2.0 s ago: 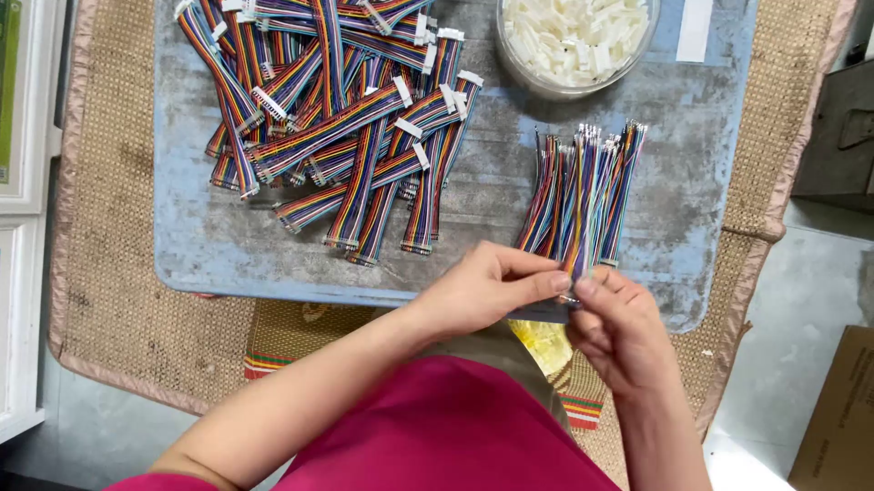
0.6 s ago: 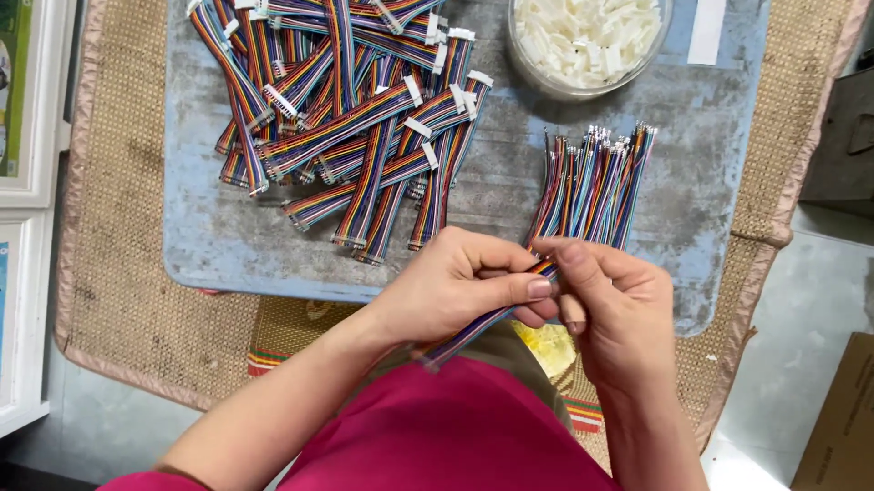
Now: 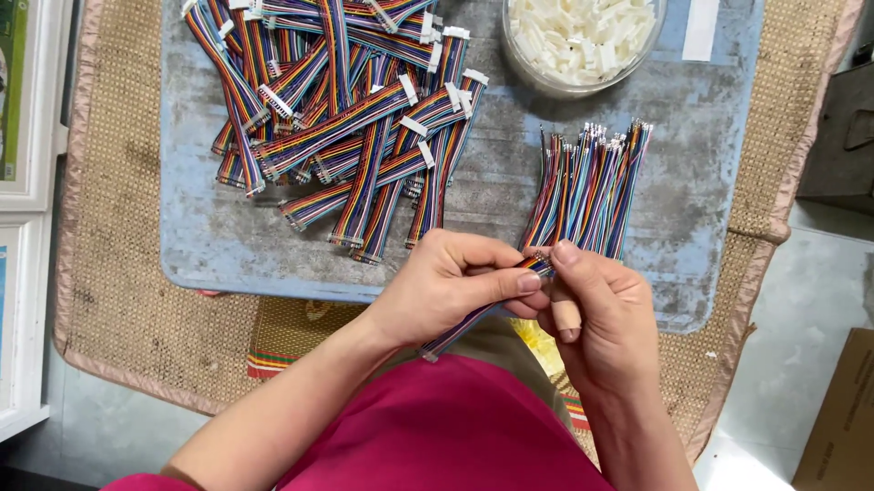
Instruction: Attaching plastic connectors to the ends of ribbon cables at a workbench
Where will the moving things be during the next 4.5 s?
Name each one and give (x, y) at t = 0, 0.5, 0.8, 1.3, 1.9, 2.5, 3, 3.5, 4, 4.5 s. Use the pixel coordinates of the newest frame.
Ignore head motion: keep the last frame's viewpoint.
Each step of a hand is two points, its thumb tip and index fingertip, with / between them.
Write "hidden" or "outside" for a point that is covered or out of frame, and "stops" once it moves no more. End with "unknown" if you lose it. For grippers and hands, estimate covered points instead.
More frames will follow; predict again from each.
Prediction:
rainbow ribbon cable: (486, 307) (481, 309) (480, 306) (477, 296) (476, 298) (447, 318) (439, 336) (432, 316) stops
white plastic connector: hidden hidden hidden hidden hidden (519, 283) (505, 308) (525, 308) stops
left hand: (535, 283)/(541, 289) (537, 279)/(540, 286) (534, 279)/(537, 284) (525, 279)/(532, 289) (520, 279)/(528, 289) (503, 320)/(515, 319) (499, 353)/(510, 355) (492, 328)/(502, 327) stops
right hand: (563, 249)/(531, 256) (558, 245)/(526, 254) (561, 250)/(518, 260) (557, 259)/(533, 304) (555, 260)/(524, 311) (530, 286)/(512, 265) (513, 321)/(503, 310) (534, 320)/(517, 300) stops

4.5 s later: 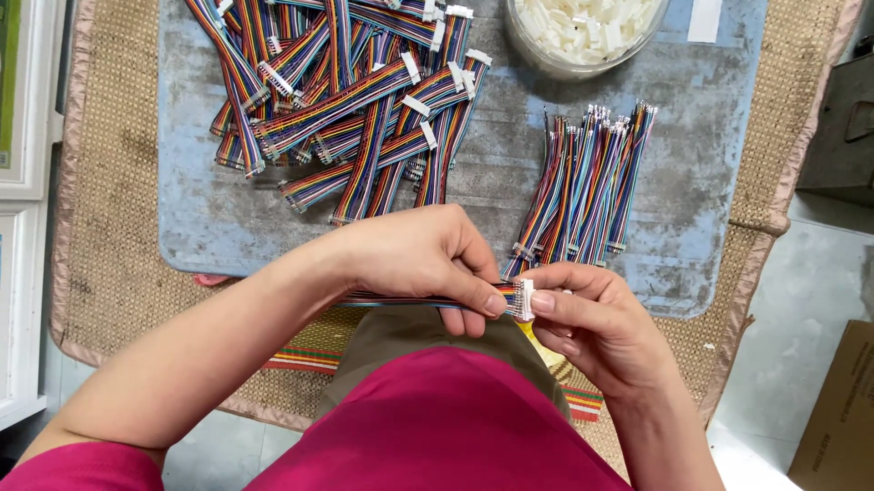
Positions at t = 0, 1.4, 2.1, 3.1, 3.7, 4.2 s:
rainbow ribbon cable: (432, 296) (428, 299) (426, 300) (426, 308) (421, 310) (426, 295)
left hand: (496, 311)/(504, 313) (497, 313)/(483, 322) (498, 314)/(488, 325) (500, 307)/(489, 319) (504, 303)/(490, 317) (497, 296)/(471, 310)
right hand: (536, 304)/(518, 281) (524, 306)/(519, 290) (522, 310)/(518, 296) (518, 300)/(520, 283) stops

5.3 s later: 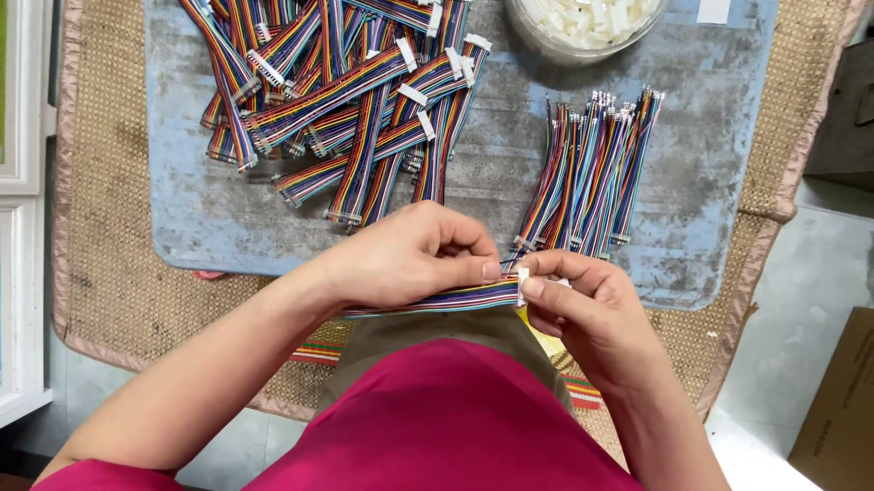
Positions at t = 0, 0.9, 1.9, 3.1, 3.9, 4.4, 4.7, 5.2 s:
rainbow ribbon cable: (434, 299) (441, 294) (434, 298) (376, 164) (327, 107) stops
rainbow ribbon cable: hidden hidden hidden hidden (624, 221) (601, 214) (595, 184) (526, 211)
white plastic connector: (523, 285) (529, 277) (525, 283) (468, 144) (383, 39) stops
left hand: (499, 273)/(484, 286) (492, 262)/(491, 270) (479, 260)/(480, 280) (444, 167)/(455, 169) (602, 277)/(621, 267) (551, 265)/(573, 246) (563, 271)/(576, 240) (534, 212)/(559, 192)
right hand: (525, 288)/(516, 275) (535, 279)/(529, 269) (528, 285)/(523, 276) (562, 240)/(558, 238) (633, 282)/(643, 291) (610, 301)/(604, 301) (565, 288)/(580, 320) (529, 305)/(561, 341)

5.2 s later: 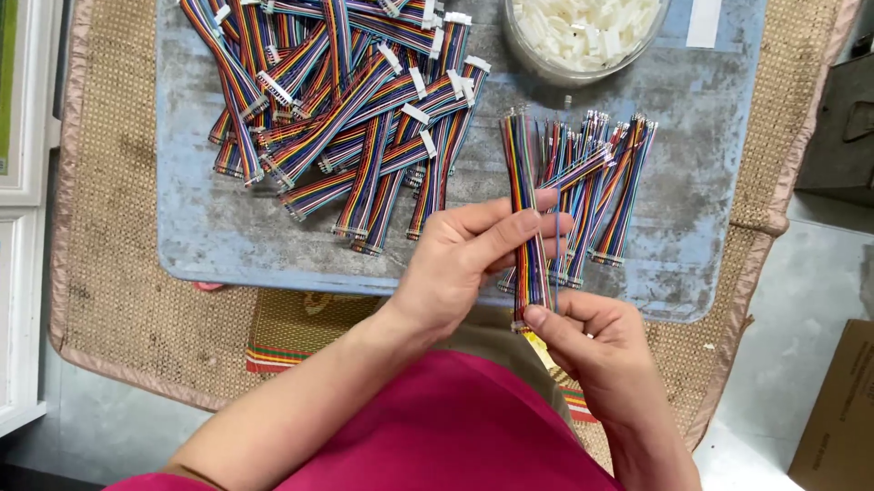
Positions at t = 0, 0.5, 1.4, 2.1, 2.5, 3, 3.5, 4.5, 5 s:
rainbow ribbon cable: (526, 222) (511, 231) (489, 323) (463, 296) (455, 322) (444, 318) (434, 310) stops
white plastic connector: hidden hidden hidden (549, 277) (552, 288) (519, 295) (529, 305) (527, 305) (522, 301)
left hand: (535, 223)/(558, 204) (522, 209)/(547, 218) (544, 291)/(548, 303) (503, 272)/(516, 270) (504, 313)/(513, 310) (512, 327)/(509, 337) (504, 321)/(495, 328) stops
right hand: (529, 314)/(561, 349) (528, 317)/(531, 340) (563, 258)/(532, 277) (544, 287)/(528, 255) (534, 291)/(525, 283) (532, 310)/(521, 298) (541, 310)/(522, 297) (535, 312)/(527, 300) (525, 308)/(526, 301)

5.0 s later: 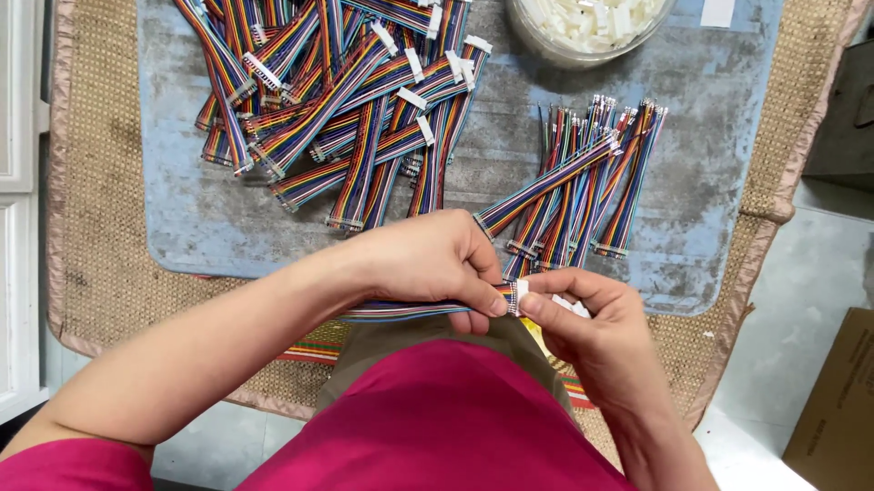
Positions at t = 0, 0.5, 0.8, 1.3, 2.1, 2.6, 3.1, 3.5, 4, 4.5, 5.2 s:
rainbow ribbon cable: (429, 306) (418, 312) (424, 298) (428, 284) (359, 161) stops
rainbow ribbon cable: (548, 183) (548, 183) (548, 183) (548, 183) (549, 194) (541, 205) (480, 271) (486, 309) (487, 309) (481, 313) (481, 320)
white plastic connector: (522, 296) (506, 302) (518, 286) (514, 271) (414, 101) stops
left hand: (504, 312)/(491, 321) (487, 309)/(469, 336) (506, 294)/(484, 318) (491, 278)/(467, 282) (535, 229)/(516, 228) (532, 270)/(547, 261) (537, 222)/(535, 242) (542, 283)/(534, 304) (538, 272)/(545, 286) (537, 281)/(541, 289) (543, 288)/(543, 295)
right hand: (525, 301)/(525, 294) (508, 311)/(508, 301) (521, 292)/(521, 283) (518, 278)/(516, 271) (515, 258)/(504, 269) (514, 287)/(511, 297) (546, 276)/(571, 325) (570, 250)/(530, 249) (557, 249)/(543, 246) (567, 245)/(533, 254) (546, 237)/(538, 279)

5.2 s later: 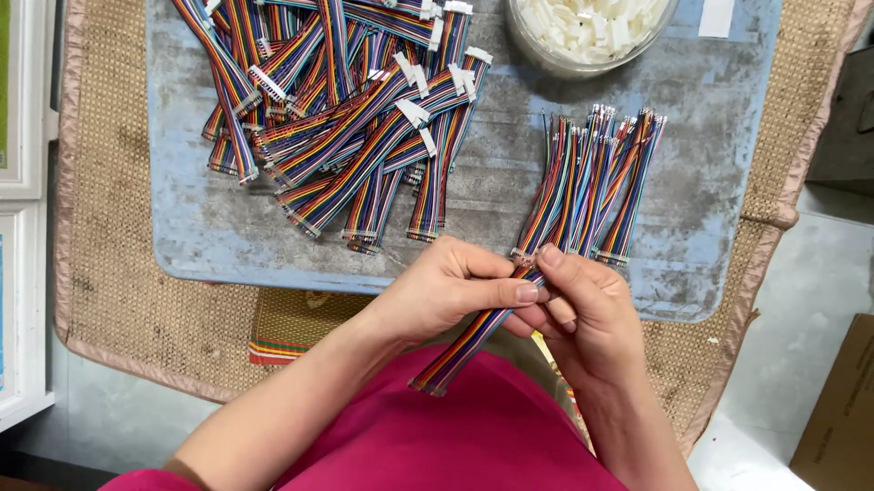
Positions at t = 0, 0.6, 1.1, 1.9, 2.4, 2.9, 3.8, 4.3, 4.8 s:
rainbow ribbon cable: (479, 327) (476, 316) (471, 316) (460, 306) (448, 315) (444, 311) (441, 308) (435, 316) (437, 320)
white plastic connector: hidden hidden hidden (522, 282) (533, 299) (532, 300) (530, 307) (527, 302) (531, 313)
left hand: (541, 296)/(542, 303) (539, 293)/(540, 293) (526, 289)/(529, 296) (520, 308)/(528, 306) (507, 314)/(517, 315) (509, 314)/(513, 315) (501, 314)/(509, 316) (499, 316)/(505, 320) (502, 322)/(512, 329)
right hand: (544, 245)/(537, 286) (548, 249)/(534, 280) (541, 251)/(523, 268) (533, 303)/(519, 272) (547, 302)/(527, 286) (545, 303)/(525, 285) (542, 311)/(522, 294) (534, 314)/(521, 293) (537, 318)/(521, 295)

